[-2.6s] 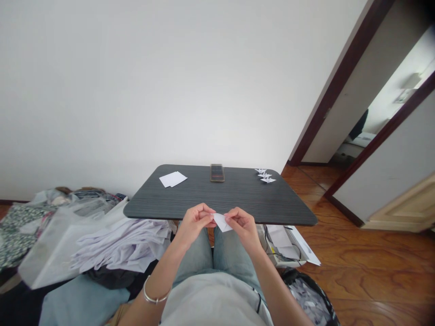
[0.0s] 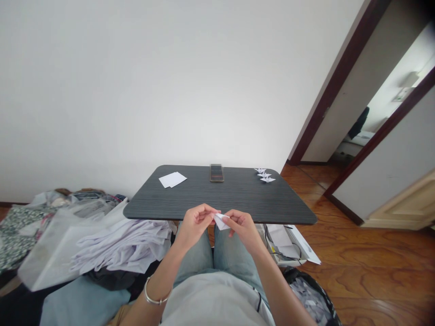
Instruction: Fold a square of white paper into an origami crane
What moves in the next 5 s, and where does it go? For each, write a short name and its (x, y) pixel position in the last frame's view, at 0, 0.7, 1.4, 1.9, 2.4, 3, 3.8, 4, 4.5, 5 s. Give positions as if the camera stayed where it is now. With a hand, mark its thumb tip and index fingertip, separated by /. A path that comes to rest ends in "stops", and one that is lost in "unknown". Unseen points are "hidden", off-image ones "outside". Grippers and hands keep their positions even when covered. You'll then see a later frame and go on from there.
left hand: (218, 214)/(219, 215) (220, 216)/(219, 215) (221, 216)/(220, 216) (215, 207)/(220, 211) (220, 215)/(219, 213) (218, 212)/(219, 213) (221, 215)/(218, 209) (222, 216)/(219, 209) (221, 216)/(217, 206) (225, 222)/(222, 218)
right hand: (222, 218)/(221, 222) (222, 218)/(221, 222) (223, 218)/(223, 222) (224, 218)/(224, 222) (224, 217)/(225, 222) (225, 217)/(225, 222) (223, 217)/(224, 222) (224, 216)/(224, 223) (226, 215)/(228, 226) (227, 216)/(229, 227)

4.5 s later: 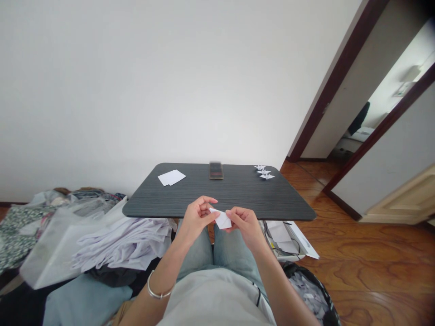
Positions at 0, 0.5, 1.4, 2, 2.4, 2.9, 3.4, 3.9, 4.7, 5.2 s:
left hand: (221, 213)/(217, 203) (225, 219)/(222, 215) (222, 213)/(222, 214) (222, 215)/(221, 204) (218, 213)/(217, 194) (221, 217)/(218, 199) (217, 215)/(212, 195) (217, 214)/(214, 197) (214, 219)/(212, 202) (218, 222)/(220, 216)

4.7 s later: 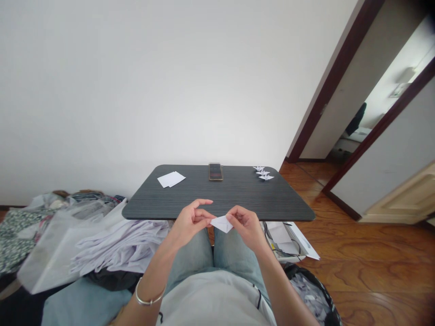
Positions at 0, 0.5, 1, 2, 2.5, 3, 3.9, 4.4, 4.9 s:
white origami paper: (222, 224) (223, 222) (223, 211) (222, 212) (223, 213) (224, 211) (225, 210) (222, 214) (222, 213)
left hand: (215, 221)/(213, 204) (219, 224)/(221, 218) (219, 215)/(220, 210) (220, 214)/(217, 212) (223, 217)/(220, 213) (226, 220)/(221, 212) (225, 219)/(224, 211) (221, 214)/(221, 208) (224, 219)/(222, 206)

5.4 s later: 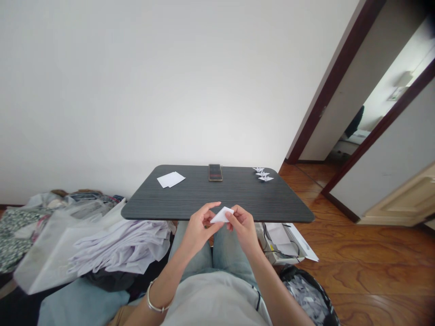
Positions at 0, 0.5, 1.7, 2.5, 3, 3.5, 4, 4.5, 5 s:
left hand: (223, 222)/(222, 204) (221, 224)/(218, 202) (216, 219)/(222, 216) (216, 216)/(217, 212) (219, 222)/(219, 214) (219, 219)/(221, 213) (218, 219)/(221, 213) (218, 218)/(216, 220) (217, 216)/(216, 219)
right hand: (226, 213)/(229, 220) (225, 212)/(229, 222) (229, 210)/(232, 220) (227, 214)/(225, 211) (225, 215)/(227, 218) (226, 214)/(228, 218) (227, 213)/(228, 217) (225, 215)/(227, 216) (223, 217)/(221, 216)

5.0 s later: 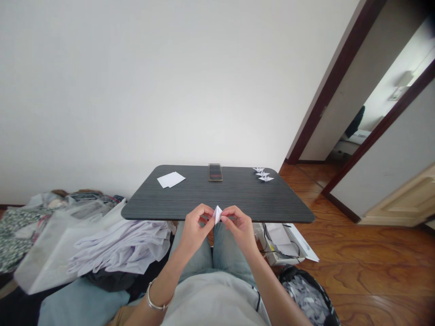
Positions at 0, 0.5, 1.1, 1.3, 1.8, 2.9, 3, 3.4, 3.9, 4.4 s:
white origami paper: (217, 215) (217, 215) (217, 215) (217, 215) (219, 216) (221, 212) (220, 212) (218, 212) (218, 219) (214, 223)
left hand: (217, 216)/(216, 219) (217, 215)/(215, 217) (217, 215)/(216, 214) (217, 216)/(215, 214) (219, 218)/(219, 215) (218, 220)/(221, 211) (219, 219)/(220, 210) (213, 209)/(214, 205) stops

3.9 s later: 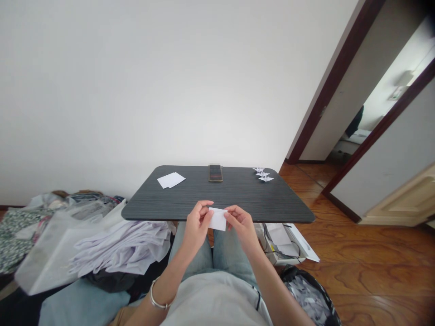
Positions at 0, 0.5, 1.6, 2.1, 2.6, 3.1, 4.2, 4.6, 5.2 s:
left hand: (214, 210)/(213, 205) (214, 211)/(214, 203) (214, 212)/(217, 204) (215, 212)/(217, 204) (214, 211)/(217, 204) (215, 212)/(218, 205) (226, 228)/(221, 206) (217, 220)/(218, 200) (216, 217)/(219, 202)
right hand: (225, 213)/(224, 215) (220, 220)/(221, 223) (223, 221)/(224, 213) (222, 221)/(224, 214) (222, 221)/(224, 214) (222, 220)/(226, 215) (225, 215)/(225, 211) (224, 216)/(222, 211) (221, 216)/(219, 213)

